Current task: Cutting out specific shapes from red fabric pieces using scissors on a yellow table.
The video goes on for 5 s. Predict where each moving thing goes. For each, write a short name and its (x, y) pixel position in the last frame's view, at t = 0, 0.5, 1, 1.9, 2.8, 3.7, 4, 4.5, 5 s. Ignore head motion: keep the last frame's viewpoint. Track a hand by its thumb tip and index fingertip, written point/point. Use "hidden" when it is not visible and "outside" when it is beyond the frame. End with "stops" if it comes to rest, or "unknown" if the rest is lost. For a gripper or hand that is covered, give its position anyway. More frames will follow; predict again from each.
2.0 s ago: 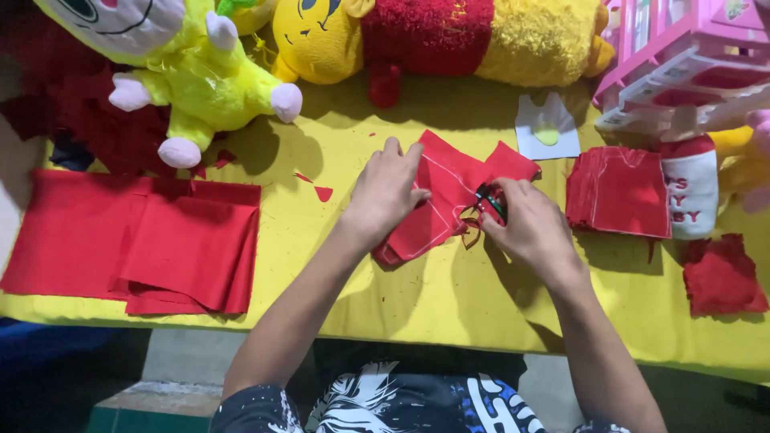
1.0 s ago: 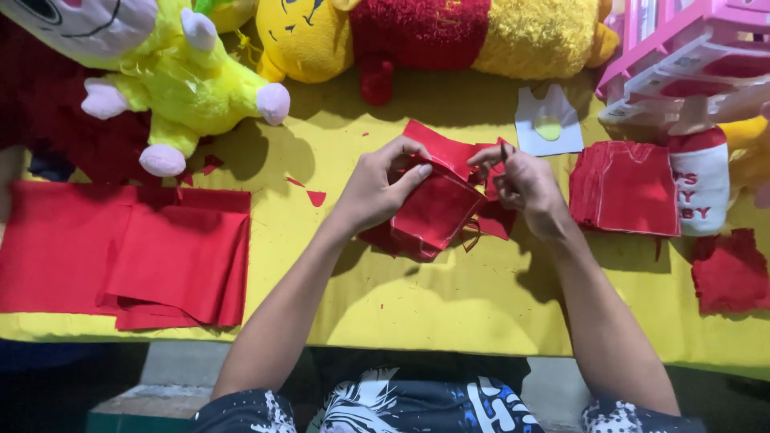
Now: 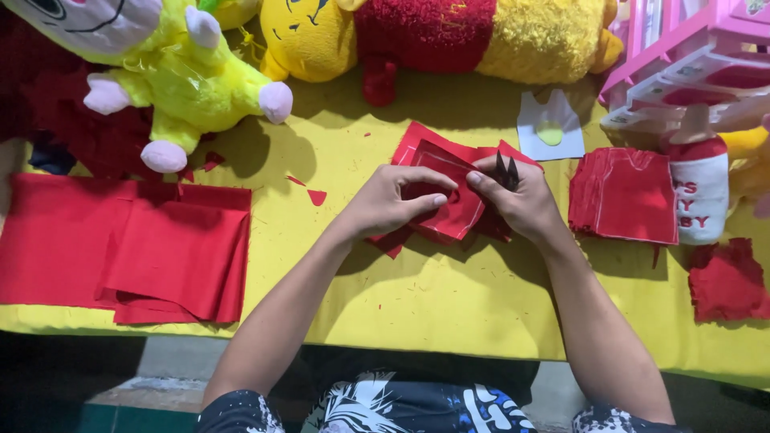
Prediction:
black thread snips: (507, 174) (513, 169) (515, 166) (521, 170) (524, 174) (538, 167) (535, 169) (533, 169) (499, 194)
small red fabric piece with chalk outline: (448, 196) (444, 188) (444, 187) (448, 176) (440, 182) (456, 174) (458, 183) (460, 183) (439, 207)
left hand: (446, 199)/(458, 182) (440, 197)/(453, 175) (439, 200)/(453, 178) (421, 190)/(454, 163) (402, 198)/(415, 103) (428, 187)/(422, 123) (423, 187)/(427, 122) (428, 188)/(434, 128) (444, 214)/(446, 197)
right hand: (470, 177)/(467, 171) (477, 170)/(474, 164) (482, 164)/(477, 159) (491, 168)/(485, 171) (489, 174)/(488, 173) (501, 163)/(499, 162) (507, 167)/(499, 164) (497, 164)/(495, 161) (460, 201)/(459, 195)

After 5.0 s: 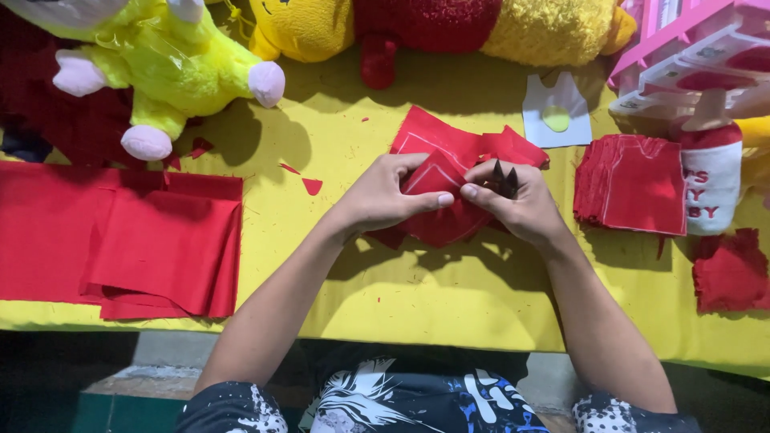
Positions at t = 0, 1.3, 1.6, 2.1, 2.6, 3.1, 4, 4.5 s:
black thread snips: (504, 183) (504, 190) (490, 182) (479, 188) stops
small red fabric piece with chalk outline: (442, 196) (441, 210) (437, 208) (435, 212) stops
right hand: (464, 189)/(462, 183) (475, 201)/(467, 184) (495, 188)/(475, 180) (484, 195)/(468, 188) (482, 192)/(465, 194) stops

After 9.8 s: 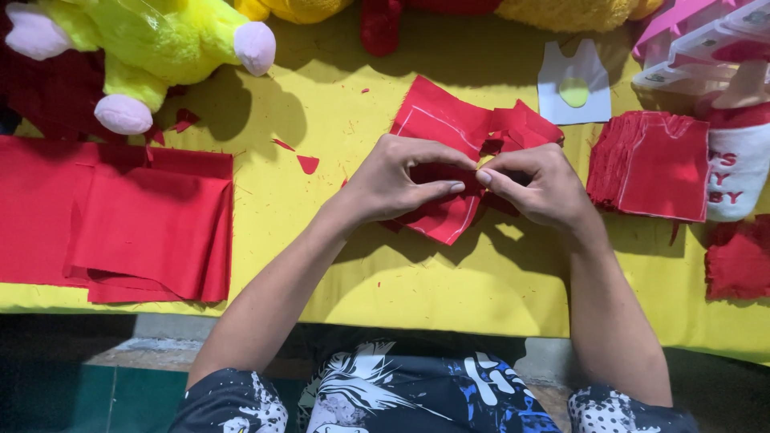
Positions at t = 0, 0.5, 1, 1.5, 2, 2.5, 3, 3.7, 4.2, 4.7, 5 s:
left hand: (464, 186)/(477, 166) (464, 187)/(477, 167) (466, 189)/(479, 167) (465, 182)/(479, 158) (455, 177)/(472, 135) (459, 178)/(469, 133) (459, 176)/(469, 138) stops

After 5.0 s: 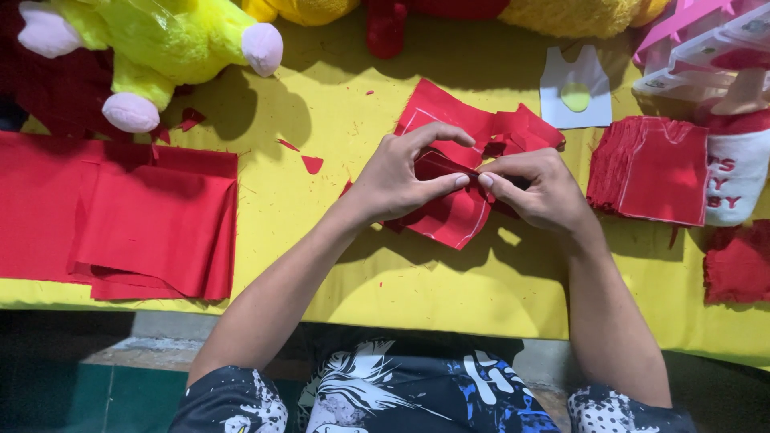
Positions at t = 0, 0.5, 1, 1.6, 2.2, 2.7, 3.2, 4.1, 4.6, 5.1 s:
black thread snips: (479, 176) (478, 176) (478, 177) (489, 162) stops
left hand: (465, 181)/(474, 141) (466, 183)/(475, 142) (466, 183)/(475, 142) (439, 157)/(442, 129) (461, 164)/(480, 144) (454, 160)/(480, 154) (464, 172)/(478, 160) (468, 166)/(480, 150) stops
right hand: (484, 175)/(470, 182) (482, 177)/(468, 182) (482, 176)/(468, 181) (494, 163)/(479, 172) (493, 161)/(479, 172) (493, 162)/(479, 172) (489, 167)/(475, 170) (495, 166)/(479, 159) stops

